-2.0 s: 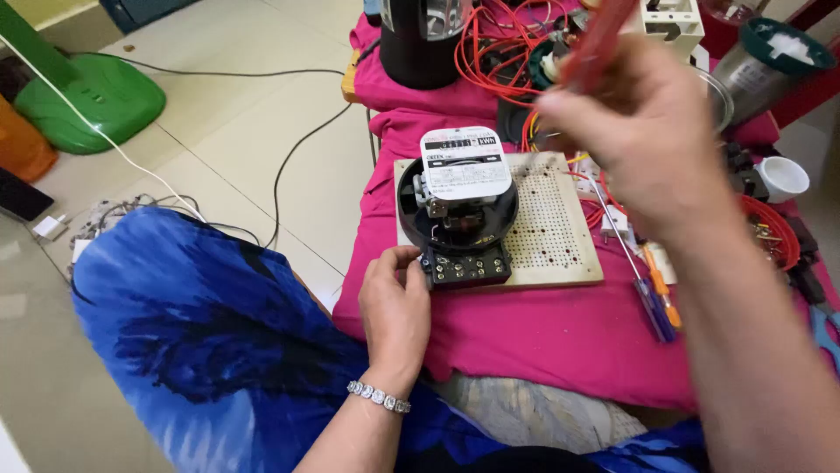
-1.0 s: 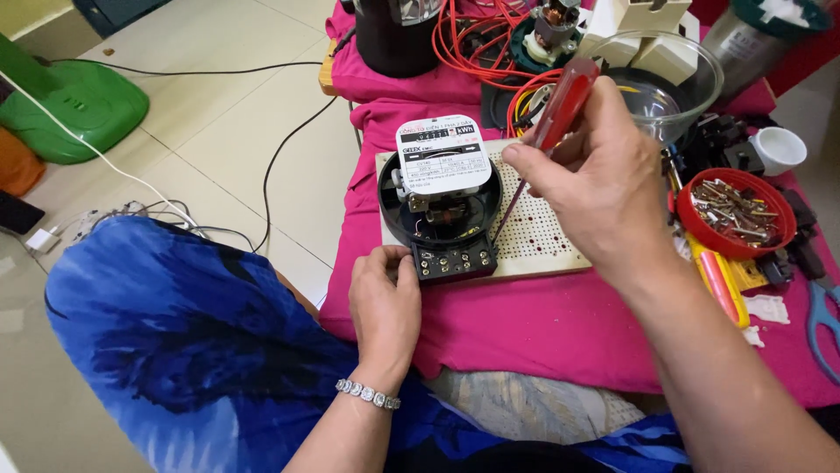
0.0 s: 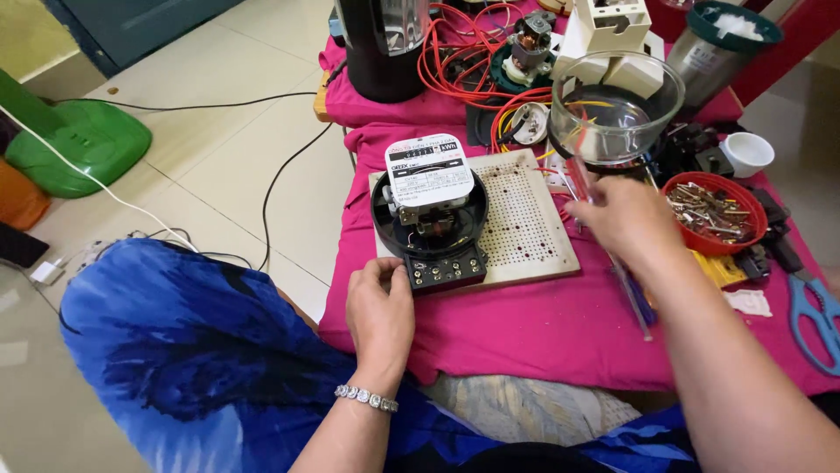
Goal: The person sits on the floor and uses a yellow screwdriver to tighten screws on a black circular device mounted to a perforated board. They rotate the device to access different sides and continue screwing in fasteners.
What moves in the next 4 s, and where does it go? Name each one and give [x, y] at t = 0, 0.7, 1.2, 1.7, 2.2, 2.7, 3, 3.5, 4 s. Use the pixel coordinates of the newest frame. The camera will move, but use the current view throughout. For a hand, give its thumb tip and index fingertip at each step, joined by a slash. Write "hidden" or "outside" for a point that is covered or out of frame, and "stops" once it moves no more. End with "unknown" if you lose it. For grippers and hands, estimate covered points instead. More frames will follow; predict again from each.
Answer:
perforated board with black electric meter: [463, 222] [467, 229] [470, 229] [460, 223] [435, 231] [431, 230] [425, 219] [431, 218] [431, 228]
left hand: [404, 273]/[403, 268] [393, 262]/[380, 264] [377, 263]/[376, 266] [367, 256]/[368, 260] [371, 247]/[376, 278] [381, 243]/[355, 261] [365, 214]/[338, 228] [371, 202]/[353, 199] [369, 229]/[364, 232]
right hand: [572, 211]/[592, 201] [556, 254]/[569, 241] [548, 243]/[570, 249] [545, 205]/[547, 209] [521, 225]/[525, 227] [516, 240]/[513, 238] [499, 255]/[496, 260] [658, 254]/[667, 257] [712, 266]/[739, 247]

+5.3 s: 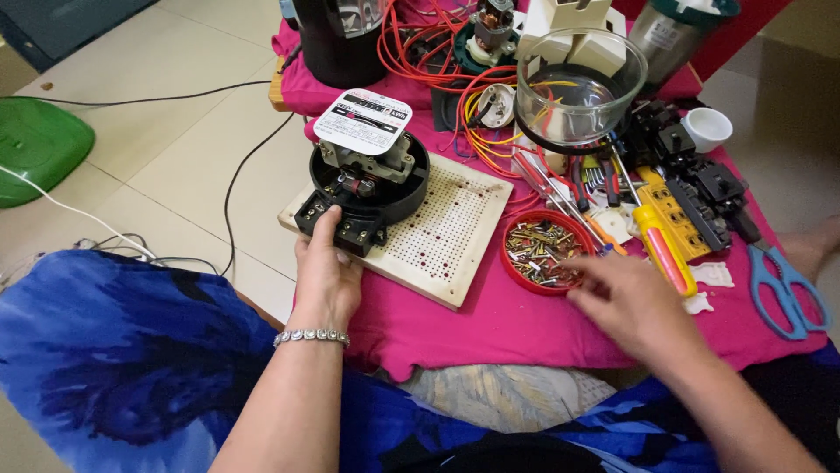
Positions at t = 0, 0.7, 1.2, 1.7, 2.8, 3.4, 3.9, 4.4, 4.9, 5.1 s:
perforated board with black electric meter: [394, 210] [396, 209] [395, 205] [378, 198] [386, 193] [405, 179] [423, 175] [428, 153] stops
yellow-handled screwdriver: [644, 215] [661, 221] [610, 280] [528, 279] [508, 226] [542, 204] [582, 192] [540, 221] [463, 232] [471, 222]
left hand: [331, 214]/[324, 215] [330, 211]/[325, 212] [331, 209]/[323, 210] [313, 198]/[296, 197] [335, 205]/[317, 218] [292, 200]/[321, 212] [324, 204]/[341, 210] [318, 201]/[334, 205] [326, 199]/[345, 201] [326, 202]/[345, 202]
right hand: [576, 294]/[567, 263] [670, 242]/[689, 237] [611, 320]/[626, 295] [544, 317]/[548, 293] [474, 255]/[485, 243] [497, 229]/[524, 223] [526, 205]/[555, 204] [511, 217]/[514, 228] [447, 200]/[444, 210] [484, 178]/[458, 196]

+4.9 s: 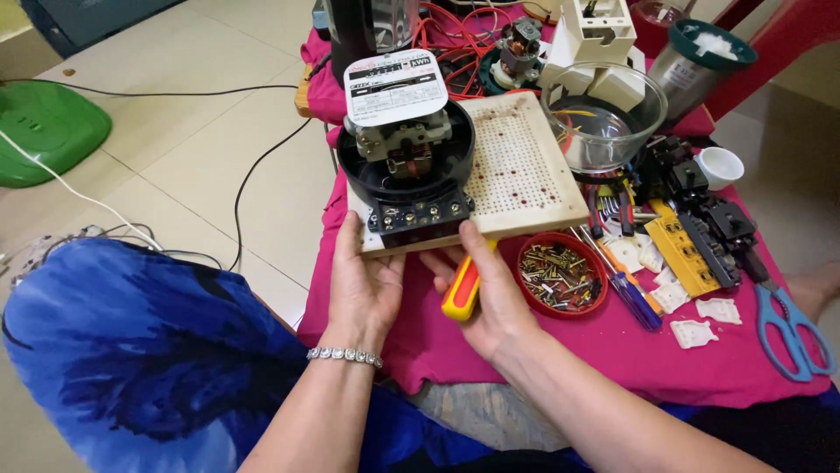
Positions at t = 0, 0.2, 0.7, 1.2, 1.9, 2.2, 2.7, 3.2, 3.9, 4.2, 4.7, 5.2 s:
perforated board with black electric meter: [454, 168] [452, 165] [449, 159] [452, 185] [435, 195] [419, 167] [417, 151] [430, 137] [426, 134] [431, 142] [423, 145] [425, 148]
yellow-handled screwdriver: [483, 250] [492, 241] [510, 223] [523, 233] [518, 217] [504, 221] [496, 206] [512, 194] [520, 181] [522, 184] [527, 199] [583, 304]
left hand: [348, 207]/[365, 210] [348, 210]/[365, 211] [382, 224]/[369, 215] [364, 218]/[387, 209] [316, 201]/[365, 211] [316, 203]/[344, 200] [336, 192]/[363, 198] [339, 195]/[377, 204] [336, 184]/[382, 194] [325, 173]/[392, 202] [329, 180]/[379, 209] [340, 205]/[387, 196]
right hand: [468, 218]/[462, 227] [505, 199]/[477, 214] [496, 196]/[493, 207] [508, 212]/[511, 224] [491, 221]/[495, 218] [475, 211]/[469, 218] [457, 219]/[468, 213] [475, 224]/[488, 206] [486, 222]/[496, 193] [490, 232]/[497, 194] [499, 244]/[510, 209] [577, 351]/[588, 295]

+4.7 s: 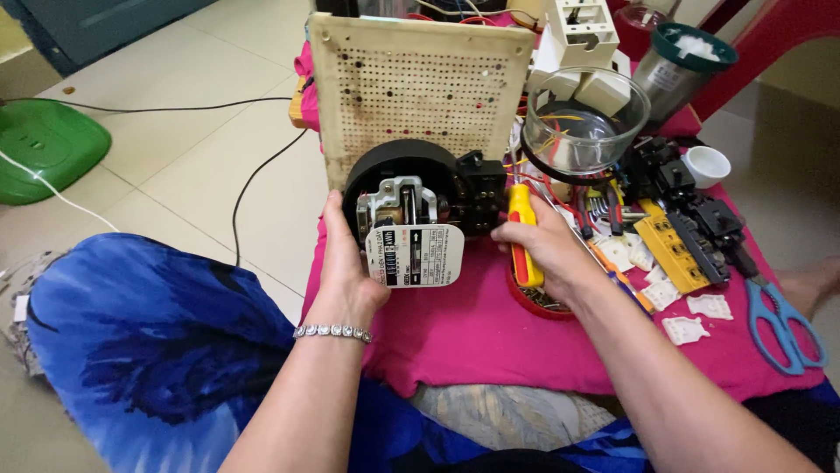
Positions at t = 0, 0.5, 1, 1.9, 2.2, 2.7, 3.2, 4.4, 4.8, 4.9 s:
perforated board with black electric meter: [415, 145] [411, 146] [413, 148] [419, 151] [414, 150] [417, 149] [410, 163] stops
yellow-handled screwdriver: [518, 196] [574, 293] [572, 294] [572, 299] [562, 291] [563, 298] [558, 319] [572, 314] [590, 303] [588, 300]
left hand: [327, 181]/[375, 209] [337, 204]/[383, 196] [338, 205]/[386, 197] [343, 209]/[383, 200] [342, 209]/[382, 201] [340, 207]/[383, 208] [334, 201]/[290, 204] [484, 246]/[484, 192] [524, 260]/[528, 241] [525, 268]/[544, 253]
right hand: [493, 240]/[502, 206] [568, 338]/[579, 285] [578, 341]/[575, 294] [608, 311]/[564, 322] [601, 302]/[535, 299] [575, 326]/[551, 327] [561, 350]/[541, 343] [580, 346]/[559, 344] [604, 332]/[586, 338] [603, 329]/[582, 341]

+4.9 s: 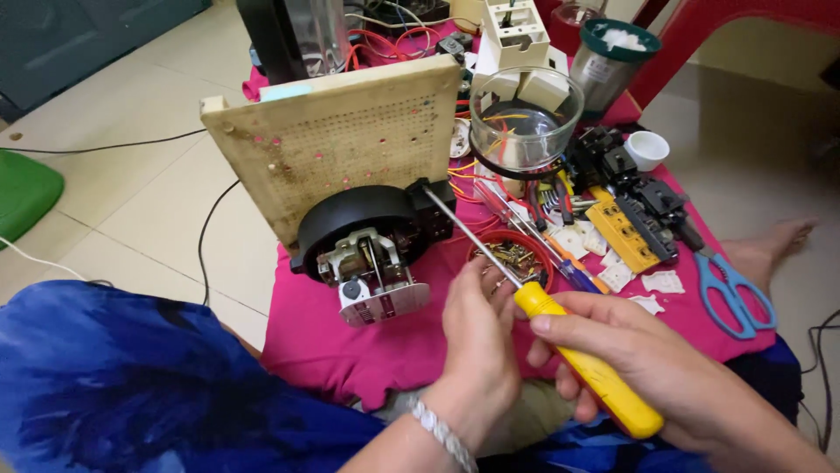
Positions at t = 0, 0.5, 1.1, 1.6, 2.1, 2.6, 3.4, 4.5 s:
yellow-handled screwdriver: [530, 297] [522, 298] [524, 291] [528, 297] [519, 296] [519, 301] [512, 305] [511, 298]
left hand: [472, 271]/[492, 253] [450, 237]/[463, 195] [438, 215]/[440, 187] stops
right hand: [545, 324]/[529, 338] [529, 330]/[513, 337] [529, 318]/[515, 328] [538, 319]/[523, 304] [556, 299]/[511, 314] [555, 319]/[503, 311] [531, 348]/[517, 336] [545, 330]/[524, 360]

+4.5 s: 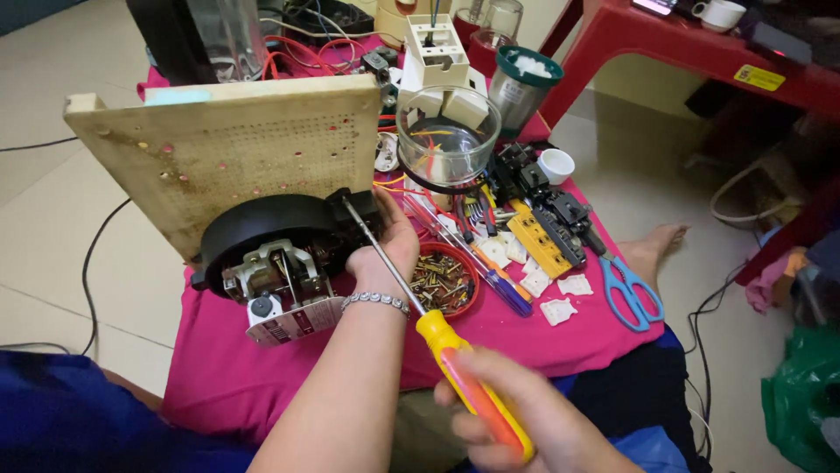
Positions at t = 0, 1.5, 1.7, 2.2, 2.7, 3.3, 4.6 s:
right hand: [465, 356]/[446, 388] [442, 380]/[435, 359] [457, 360]/[439, 359] [454, 362]/[442, 351] [455, 365]/[444, 343] [458, 362]/[433, 354] [462, 345]/[427, 393]

